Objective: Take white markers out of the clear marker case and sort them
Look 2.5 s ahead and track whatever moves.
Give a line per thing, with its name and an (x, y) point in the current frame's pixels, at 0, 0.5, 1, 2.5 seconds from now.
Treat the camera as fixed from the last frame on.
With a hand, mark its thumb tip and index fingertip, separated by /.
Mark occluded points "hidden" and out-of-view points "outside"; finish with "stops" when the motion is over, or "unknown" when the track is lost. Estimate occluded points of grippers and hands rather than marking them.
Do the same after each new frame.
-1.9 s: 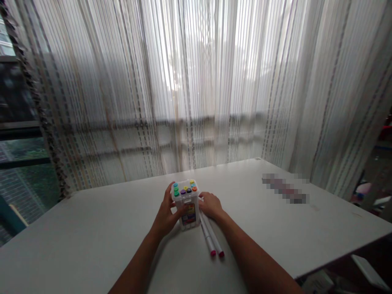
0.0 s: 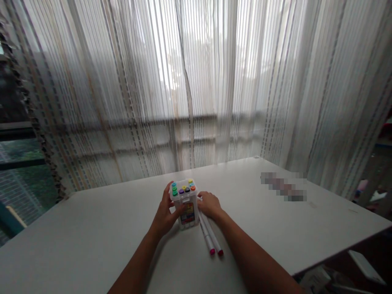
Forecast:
white marker: (199, 198) (199, 197) (199, 199) (197, 180)
right hand: (197, 198)/(197, 197) (196, 199)/(197, 198) (196, 198)/(197, 198) (201, 186)/(201, 182)

